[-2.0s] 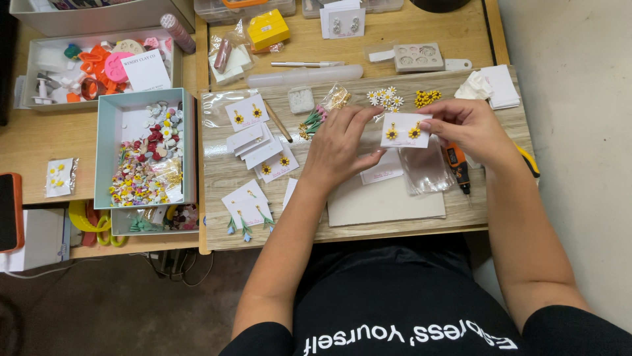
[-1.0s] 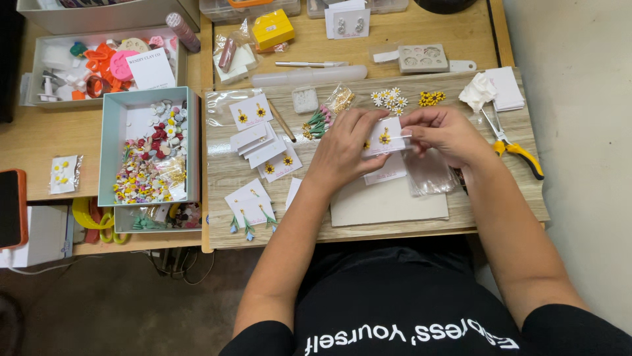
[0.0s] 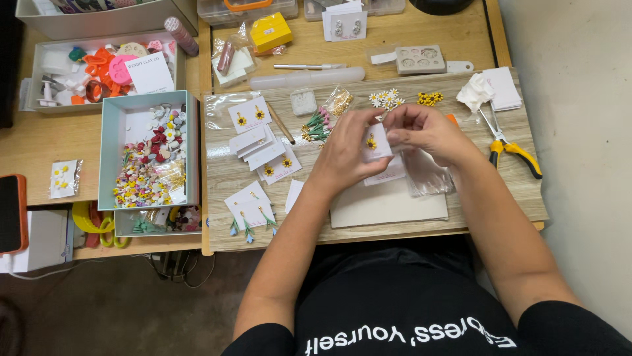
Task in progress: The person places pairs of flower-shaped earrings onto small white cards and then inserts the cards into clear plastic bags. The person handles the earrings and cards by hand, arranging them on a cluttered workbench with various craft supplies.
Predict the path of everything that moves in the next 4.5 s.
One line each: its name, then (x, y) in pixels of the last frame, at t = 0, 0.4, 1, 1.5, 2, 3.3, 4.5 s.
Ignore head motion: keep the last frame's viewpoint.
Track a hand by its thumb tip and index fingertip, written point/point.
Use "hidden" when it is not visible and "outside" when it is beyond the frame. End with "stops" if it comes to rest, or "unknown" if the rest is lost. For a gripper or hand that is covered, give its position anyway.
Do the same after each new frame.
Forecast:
white card with sunflower earrings: (374, 142) (373, 136) (379, 136) (383, 145) (380, 142) (386, 142) (391, 151)
small clear plastic bag: (376, 141) (375, 136) (379, 135) (383, 144) (380, 140) (386, 139) (391, 147)
left hand: (391, 156)/(383, 111) (379, 147)/(376, 132) (366, 118)/(375, 114) (370, 125)/(376, 126) (368, 121)/(377, 119) (369, 121)/(373, 111) (367, 129)/(377, 125)
right hand: (387, 136)/(387, 124) (388, 132)/(384, 122) (393, 120)/(395, 112) (403, 113)/(383, 118) (407, 110)/(396, 94) (398, 111)/(400, 107) (409, 120)/(409, 121)

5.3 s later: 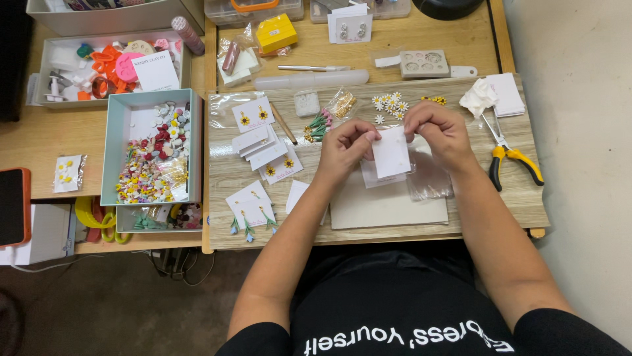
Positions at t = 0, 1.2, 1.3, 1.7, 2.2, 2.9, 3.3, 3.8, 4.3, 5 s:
white card with sunflower earrings: (391, 153) (376, 148) (374, 130) (378, 115) (384, 110) (387, 126) (377, 135) stops
small clear plastic bag: (391, 152) (377, 148) (374, 130) (378, 115) (384, 110) (387, 126) (377, 135) stops
left hand: (374, 135)/(380, 134) (359, 118)/(378, 120) (343, 109)/(379, 118) (362, 119)/(366, 126) (373, 123)/(357, 89) (330, 112)/(366, 96) (323, 109)/(378, 105) (356, 111)/(371, 110) (356, 112)/(367, 118) (334, 103)/(365, 108)
right hand: (413, 125)/(407, 133) (393, 137)/(390, 126) (397, 126)/(392, 117) (403, 117)/(400, 105) (413, 107)/(410, 94) (411, 116)/(408, 104) (403, 124)/(404, 115) (399, 116)/(399, 109) stops

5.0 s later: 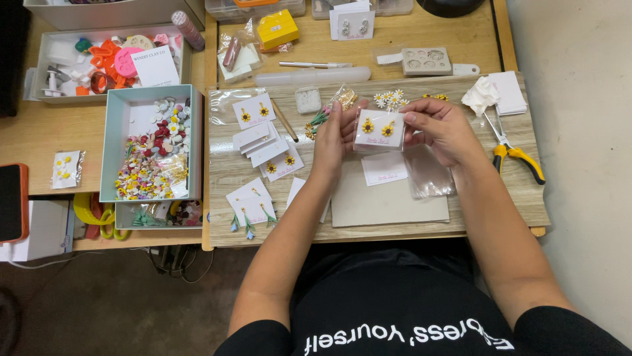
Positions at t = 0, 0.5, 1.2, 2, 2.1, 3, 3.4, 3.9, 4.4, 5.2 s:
white card with sunflower earrings: (379, 130) (377, 129) (379, 133) (382, 131) (385, 131) (386, 131) (418, 88) (479, 32) (468, 48) (468, 48)
small clear plastic bag: (379, 130) (376, 129) (379, 133) (382, 131) (385, 131) (386, 131) (418, 87) (480, 31) (468, 48) (468, 47)
left hand: (335, 101)/(366, 105) (360, 110)/(367, 110) (366, 113)/(372, 109) (371, 115)/(378, 109) (374, 117)/(377, 109) (362, 114)/(372, 113) (364, 119)/(371, 104) (368, 129)/(376, 118) (366, 127)/(376, 118) (365, 116)/(371, 108)
right hand: (404, 116)/(402, 110) (403, 116)/(400, 109) (398, 119)/(396, 113) (403, 123)/(402, 110) (405, 123)/(404, 109) (406, 121)/(405, 107) (440, 79)/(439, 63) (503, 25)/(500, 20) (492, 44)/(490, 28) (406, 121)/(404, 108)

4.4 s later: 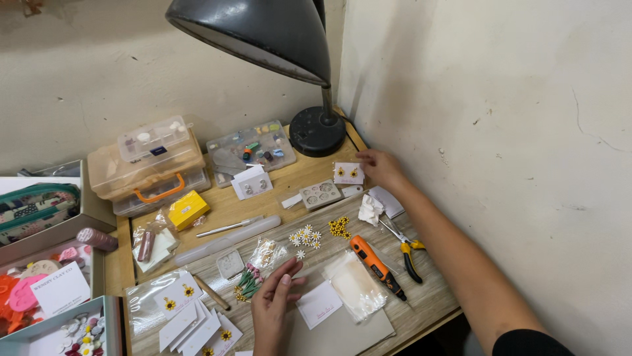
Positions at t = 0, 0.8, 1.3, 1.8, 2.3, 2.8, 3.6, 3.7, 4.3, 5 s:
small clear plastic bag: hidden hidden hidden (347, 284) (321, 290) (312, 269) (311, 270) (309, 276) (306, 281) (309, 285)
left hand: (286, 276)/(294, 260) (283, 265)/(286, 254) (277, 265)/(288, 261) (283, 267)/(293, 263) (312, 286)/(308, 254) (305, 268)/(306, 267) (304, 271)/(298, 273) (305, 272)/(300, 274) (300, 275)/(300, 265) (301, 280)/(305, 275)
right hand: (363, 165)/(357, 155) (317, 260)/(311, 250) (341, 278)/(336, 269) (350, 301)/(342, 282) (324, 273)/(322, 264) (311, 254)/(308, 242) (311, 254)/(317, 246) (308, 262)/(313, 256) (300, 264)/(299, 265) (307, 254)/(311, 255)

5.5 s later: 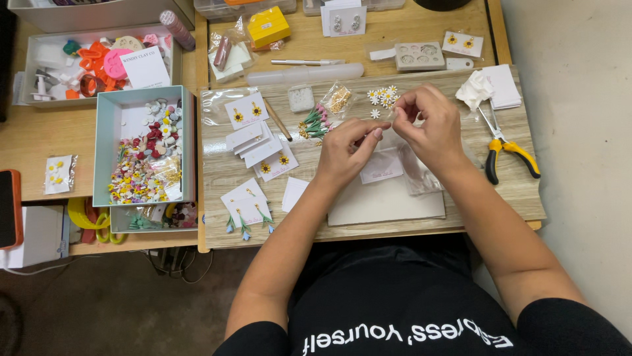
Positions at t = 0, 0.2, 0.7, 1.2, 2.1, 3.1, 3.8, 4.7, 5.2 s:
small clear plastic bag: (386, 141) (381, 140) (373, 131) (356, 123) (367, 131) (368, 129) (369, 129) (372, 130) (386, 134)
left hand: (382, 131)/(388, 126) (375, 128)/(382, 122) (363, 118)/(371, 114) (345, 111)/(356, 105) (359, 117)/(369, 113) (359, 117)/(368, 111) (360, 117)/(370, 112) (363, 119)/(369, 110) (367, 121)/(359, 123)
right hand: (396, 109)/(399, 109) (417, 95)/(420, 96) (438, 94)/(436, 94) (456, 87)/(453, 87) (489, 88)/(506, 75) (489, 92)/(492, 74) (479, 100)/(487, 88) (508, 94)/(495, 95) (404, 121)/(403, 116)

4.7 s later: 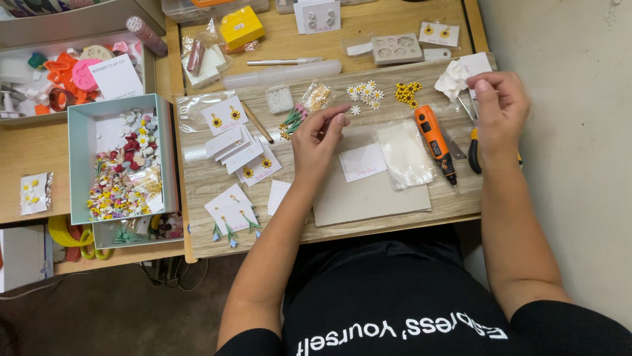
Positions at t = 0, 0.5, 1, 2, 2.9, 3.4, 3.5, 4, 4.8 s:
small clear plastic bag: (352, 128) (365, 131) (362, 136) (373, 147) (371, 136) (378, 129) (375, 136) (367, 145) (366, 149)
left hand: (341, 117)/(347, 107) (346, 119)/(338, 121) (353, 124)/(344, 128) (373, 143)/(363, 107) (367, 133)/(355, 136) (373, 142)/(361, 141) (373, 140)/(363, 139) (374, 143)/(351, 96) (372, 158)/(369, 118)
right hand: (484, 83)/(472, 85) (383, 116)/(381, 111) (372, 127)/(367, 115) (379, 133)/(378, 126) (384, 125)/(385, 118) (380, 139)/(377, 138) (383, 140)/(377, 142) (380, 148)/(364, 135) (373, 148)/(366, 138)

